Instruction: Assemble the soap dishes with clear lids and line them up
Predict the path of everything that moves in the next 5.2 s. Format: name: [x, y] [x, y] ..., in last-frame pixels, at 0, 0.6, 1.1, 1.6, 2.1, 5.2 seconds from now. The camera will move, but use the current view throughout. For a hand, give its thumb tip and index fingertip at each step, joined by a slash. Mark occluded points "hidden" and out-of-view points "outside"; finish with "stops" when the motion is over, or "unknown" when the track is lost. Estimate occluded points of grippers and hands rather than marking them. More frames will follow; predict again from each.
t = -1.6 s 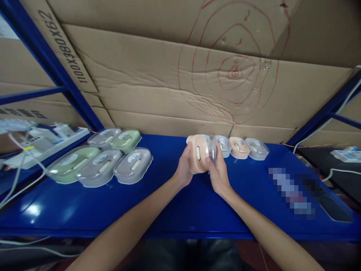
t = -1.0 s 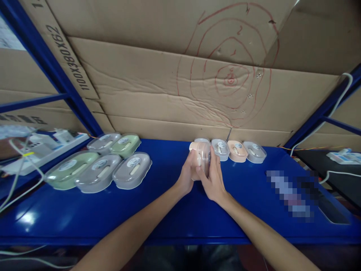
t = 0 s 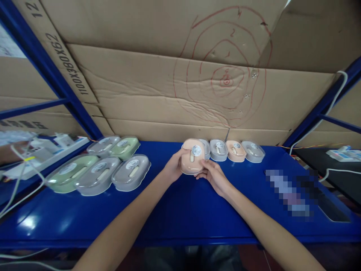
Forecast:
peach soap dish: [192, 157] [181, 151] [188, 149] [189, 149] [204, 150] [212, 149]
clear lid with round sticker: [194, 154] [181, 147] [189, 146] [190, 147] [205, 147] [213, 147]
grey soap dish with clear lid: [206, 148] [206, 148] [206, 149] [206, 150] [222, 151] [229, 151]
grey soap dish with clear lid: [218, 150] [218, 150] [223, 150] [224, 151] [239, 152] [246, 152]
peach soap dish with clear lid: [236, 151] [236, 151] [240, 152] [242, 152] [256, 152] [261, 153]
grey soap dish with clear lid: [253, 151] [253, 151] [258, 153] [260, 153] [273, 154] [278, 154]
grey soap dish: [131, 173] [131, 173] [131, 173] [131, 173] [131, 173] [168, 154]
clear lid with round sticker: [131, 169] [131, 169] [131, 169] [131, 169] [131, 169] [169, 151]
left hand: [192, 149]/[196, 151] [179, 144]/[172, 145] [185, 142]/[182, 145] [185, 144]/[183, 145] [198, 143]/[198, 146] [175, 160]/[164, 147]
right hand: [201, 158]/[199, 165] [207, 156]/[202, 162] [206, 157]/[202, 163] [205, 158]/[201, 164] [207, 158]/[203, 165] [211, 168]/[203, 165]

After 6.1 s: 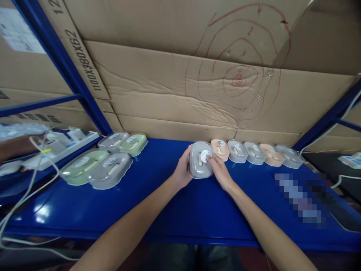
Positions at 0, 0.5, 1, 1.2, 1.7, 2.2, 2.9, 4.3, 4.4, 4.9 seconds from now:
grey soap dish: [200, 160] [198, 161] [189, 154] [178, 149] [189, 153] [200, 161] [202, 161] [211, 155] [204, 157] [201, 159]
clear lid with round sticker: [202, 158] [203, 160] [210, 158] [205, 163] [206, 170] [210, 175] [210, 175] [210, 175] [210, 175] hidden
left hand: [193, 144]/[203, 148] [197, 147]/[204, 149] [182, 139]/[188, 143] [168, 137]/[176, 139] [179, 139]/[188, 141] [195, 148]/[197, 141] [198, 149]/[201, 143] [178, 138]/[193, 141] [182, 140]/[195, 143] [190, 144]/[203, 146]
right hand: [206, 156]/[202, 153] [201, 158]/[205, 148] [206, 159]/[210, 146] [205, 174]/[207, 155] [200, 165]/[203, 152] [198, 163]/[205, 146] [201, 161]/[206, 147] [211, 153]/[212, 141] [202, 159]/[210, 142] [195, 165]/[209, 142]

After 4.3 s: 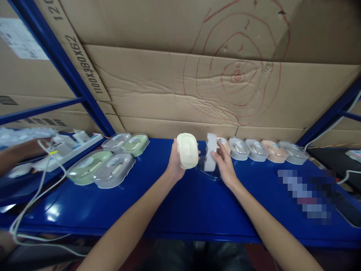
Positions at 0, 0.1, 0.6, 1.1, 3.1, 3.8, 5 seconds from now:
grey soap dish: [211, 152] [205, 155] [201, 157] [201, 158] [198, 158] [197, 155] [200, 158]
clear lid with round sticker: [209, 172] [209, 172] hidden hidden [204, 158] [200, 155] [204, 158]
left hand: [178, 137]/[194, 139] [182, 138]/[196, 141] [190, 142]/[203, 144] [199, 147]/[205, 147] unknown
right hand: [211, 151]/[212, 139] [202, 157]/[211, 140] [195, 162]/[209, 139] [195, 162]/[208, 141] [198, 161]/[209, 142] [204, 155]/[208, 144] [202, 156]/[208, 143]

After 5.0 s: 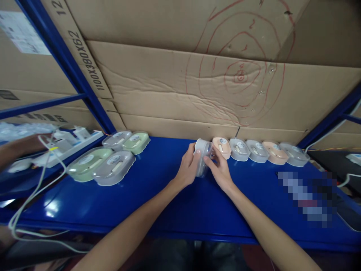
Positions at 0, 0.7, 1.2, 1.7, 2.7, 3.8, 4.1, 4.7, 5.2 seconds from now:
grey soap dish: [201, 157] [203, 154] [204, 155] [197, 154] [206, 147] stops
clear lid with round sticker: [205, 158] [204, 152] [205, 153] [197, 151] [206, 144] stops
green soap dish: [136, 143] [136, 143] [136, 143] [136, 143] [136, 143] [170, 148] [172, 146] [204, 144] [202, 156]
clear lid with round sticker: [136, 139] [136, 139] [136, 139] [136, 139] [136, 139] [169, 144] [171, 142] [203, 142] [203, 155]
left hand: [200, 148]/[202, 149] [201, 152]/[202, 148] [203, 150]/[202, 148] [195, 148]/[191, 154] [201, 155]/[204, 145] [177, 149]/[166, 141] [183, 154]/[169, 142] [209, 158]/[201, 133] [189, 137]/[200, 141]
right hand: [203, 156]/[209, 143] [208, 152]/[206, 152] [208, 151]/[209, 153] [231, 143]/[226, 145] [233, 142]/[227, 144] [221, 146]/[220, 148] [218, 149]/[217, 151] [208, 150]/[207, 150] [208, 157]/[204, 152]

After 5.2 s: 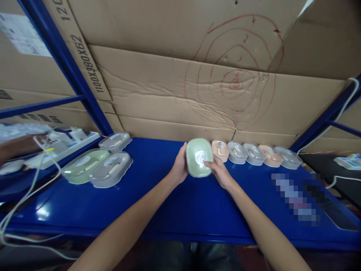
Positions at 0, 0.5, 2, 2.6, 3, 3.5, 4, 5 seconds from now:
green soap dish: [199, 158] [196, 158] [192, 157] [206, 152] [214, 148] [195, 158] [193, 157] [180, 148]
clear lid with round sticker: [200, 157] [202, 158] [197, 178] [197, 178] [197, 178] [197, 178] [199, 170] [202, 157]
cream soap dish tray: hidden hidden [184, 142] [191, 157] [185, 154] [185, 153] hidden hidden
left hand: [187, 140]/[197, 144] [192, 142]/[195, 139] [181, 140]/[190, 139] [178, 140]/[191, 140] [171, 142]/[186, 138] [181, 142]/[195, 141] [196, 146]/[194, 139] [166, 131]/[177, 131]
right hand: [205, 159]/[201, 155] [195, 167]/[205, 144] [192, 173]/[199, 147] [208, 157]/[205, 148] [217, 150]/[212, 144] [190, 169]/[200, 148] [189, 171]/[196, 149] [198, 162]/[204, 149]

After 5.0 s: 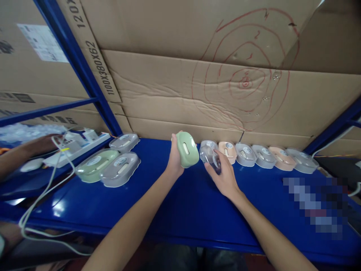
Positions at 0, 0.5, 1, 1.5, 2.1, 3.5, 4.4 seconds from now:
green soap dish: [187, 149] [199, 159] [201, 162] [200, 158] [204, 148] [192, 149] [190, 149]
clear lid with round sticker: [210, 158] [209, 160] [206, 161] [204, 158] [204, 147] [192, 146] [190, 146]
left hand: [173, 131]/[184, 131] [201, 146]/[201, 139] [203, 148]/[203, 141] [198, 142]/[203, 141] [201, 146]/[195, 141] [192, 158]/[190, 149] [147, 162]/[131, 161]
right hand: [205, 163]/[211, 150] [203, 166]/[211, 150] [202, 166]/[210, 151] [210, 157]/[211, 151] [217, 153]/[214, 156] [219, 156]/[217, 160] [218, 156]/[216, 160]

